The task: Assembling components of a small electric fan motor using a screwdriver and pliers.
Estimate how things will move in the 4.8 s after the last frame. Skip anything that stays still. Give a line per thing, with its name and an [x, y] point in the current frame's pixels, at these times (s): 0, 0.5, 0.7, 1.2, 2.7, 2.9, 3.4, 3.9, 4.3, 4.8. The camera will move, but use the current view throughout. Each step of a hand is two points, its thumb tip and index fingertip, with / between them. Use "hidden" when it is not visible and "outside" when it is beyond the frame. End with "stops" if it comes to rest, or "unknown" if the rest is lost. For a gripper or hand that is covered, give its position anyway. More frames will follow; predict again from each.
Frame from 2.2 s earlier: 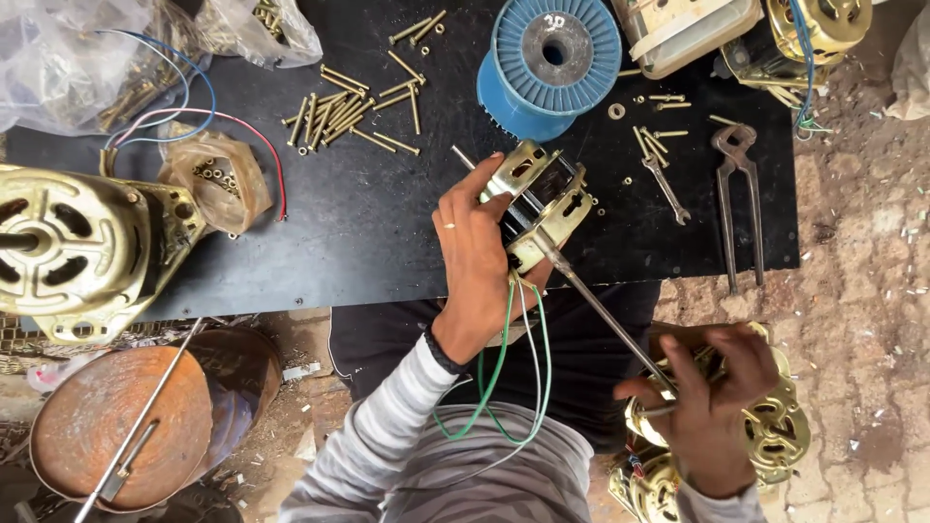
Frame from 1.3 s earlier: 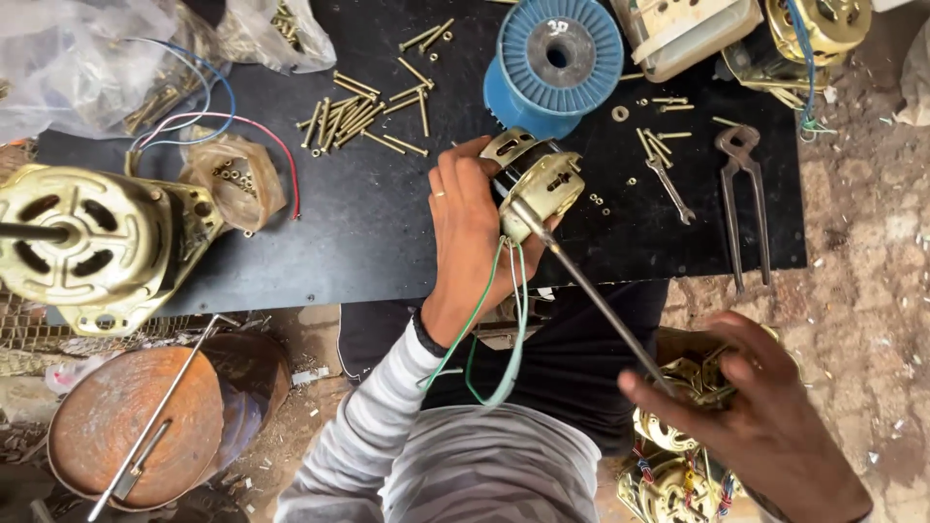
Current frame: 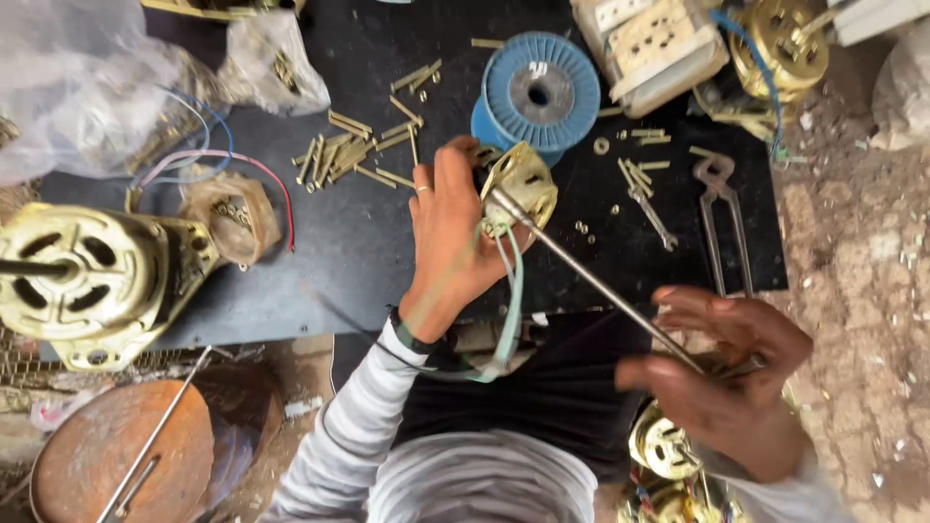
brass fan motor with green wires: [513, 192] [514, 186] [517, 197] [519, 207] [475, 195] [466, 201] [498, 243] [503, 223] [506, 228] [500, 214]
T-handle socket wrench: [596, 283] [578, 247] [578, 277] [571, 311] [616, 332] [608, 330] [574, 352] [564, 330] [574, 343] [570, 333]
left hand: [530, 217]/[474, 149] [524, 217]/[486, 142] [526, 222]/[496, 154] [528, 246]/[505, 188] [496, 217]/[480, 151] [475, 234]/[423, 174] [533, 273]/[450, 253] [543, 259]/[463, 234] [546, 263]/[455, 230] [544, 252]/[459, 211]
right hand: [648, 349]/[702, 318] [658, 318]/[651, 286] [634, 349]/[668, 319] [622, 369]/[635, 360] [640, 384]/[652, 373] [637, 382]/[647, 369] [624, 391]/[634, 375] [622, 368]/[628, 356] [650, 376]/[639, 345] [582, 413]/[627, 356]

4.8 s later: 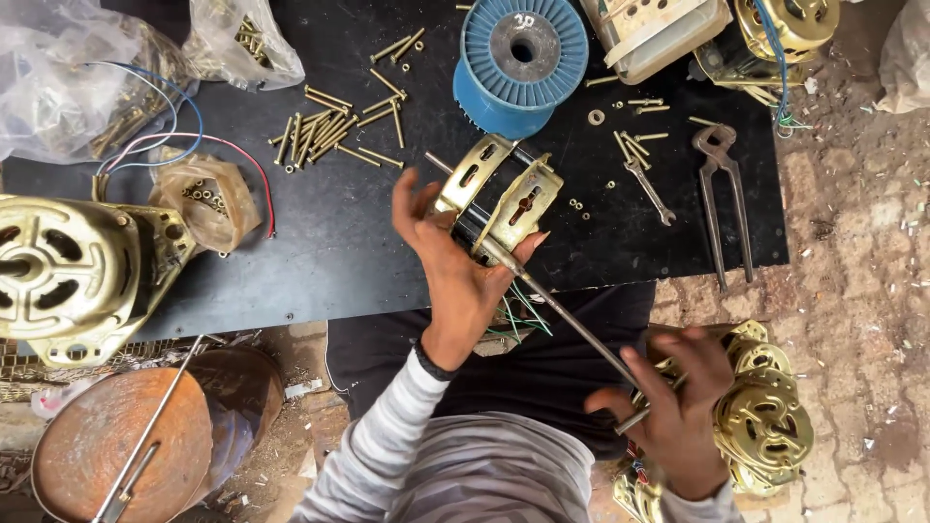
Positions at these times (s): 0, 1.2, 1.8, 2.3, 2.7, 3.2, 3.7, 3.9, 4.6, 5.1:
brass fan motor with green wires: [494, 198] [499, 199] [499, 200] [504, 194] [503, 188] [512, 188] [504, 190] [503, 189] [493, 193] [493, 193]
T-handle socket wrench: [570, 321] [580, 319] [564, 315] [577, 313] [581, 311] [577, 302] [574, 312] stops
small open-ended spanner: [650, 192] [650, 192] [650, 192] [650, 192] [650, 192] [650, 192] [650, 192] [650, 192] [652, 209] [622, 323]
left hand: [542, 236]/[449, 196] [542, 237]/[463, 204] [540, 232]/[462, 202] [537, 230]/[467, 192] [539, 223]/[467, 192] [547, 225]/[466, 194] [541, 226]/[461, 199] [540, 229]/[460, 200] [430, 270]/[367, 241] [566, 365]/[558, 315]
right hand: [583, 403]/[630, 345] [657, 380]/[682, 310] [606, 407]/[614, 378] [643, 344]/[634, 311] [627, 344]/[625, 313] [657, 343]/[620, 359] [607, 400]/[717, 343] [653, 401]/[714, 340] [662, 236]/[674, 227] [682, 335]/[684, 325]

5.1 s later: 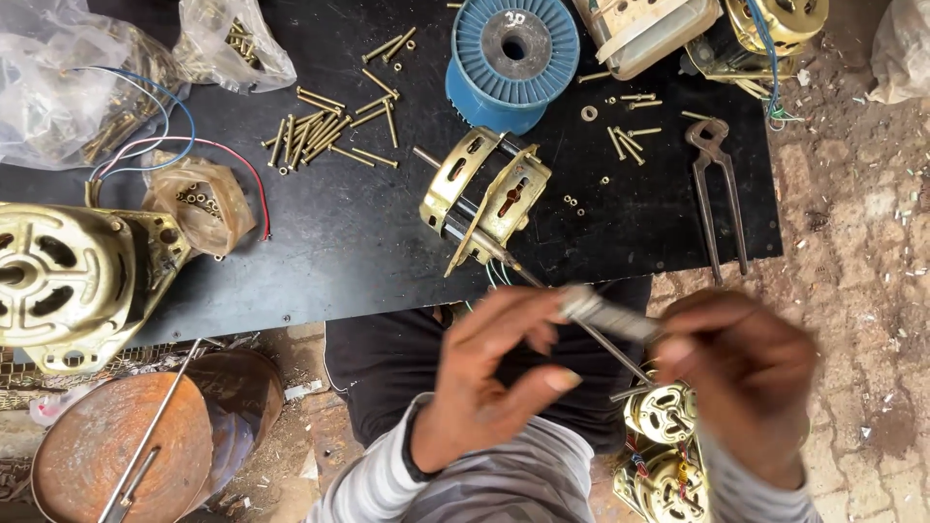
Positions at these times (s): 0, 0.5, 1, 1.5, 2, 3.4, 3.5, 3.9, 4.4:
brass fan motor with green wires: [485, 193] [485, 193] [485, 193] [485, 193] [485, 193] [485, 193] [488, 184] [490, 191] [497, 161]
T-handle socket wrench: [567, 307] [572, 309] [571, 299] [570, 295] [571, 300] [582, 315] [574, 309] [565, 294] [546, 301]
small open-ended spanner: [618, 318] [410, 245] [391, 224] [404, 226] [409, 223] [425, 220] [419, 205] [424, 209] [427, 197]
left hand: [563, 359]/[555, 311] [411, 244]/[444, 234] [407, 213]/[426, 196] [412, 218]/[439, 211] [434, 218]/[443, 206] [456, 210]/[451, 210] [459, 199]/[454, 205] [453, 197]/[458, 201] [450, 190]/[462, 201]
right hand: [676, 330]/[677, 321] [601, 446]/[630, 357] [601, 368]/[606, 332] [625, 334]/[608, 329] [614, 336]/[600, 325] [641, 377]/[697, 328] [637, 382]/[621, 369] [627, 350]/[596, 341] [594, 356]/[621, 341]

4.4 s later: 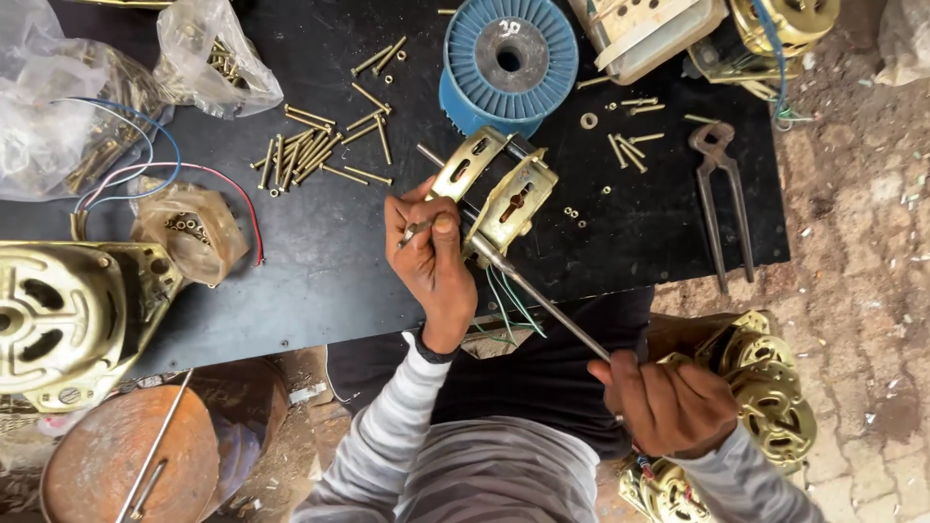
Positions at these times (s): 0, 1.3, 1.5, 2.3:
brass fan motor with green wires: [493, 189] [503, 236] stops
T-handle socket wrench: [552, 308] [600, 309] [605, 278] [605, 282]
small open-ended spanner: [423, 227] [389, 234] [422, 153] [489, 139]
left hand: [447, 213]/[460, 218] [417, 214]/[416, 214] [462, 150]/[457, 146] [516, 150]/[491, 174]
right hand: [604, 365]/[631, 348] [669, 380]/[662, 371] [656, 341]/[649, 334] [727, 314]/[718, 268]

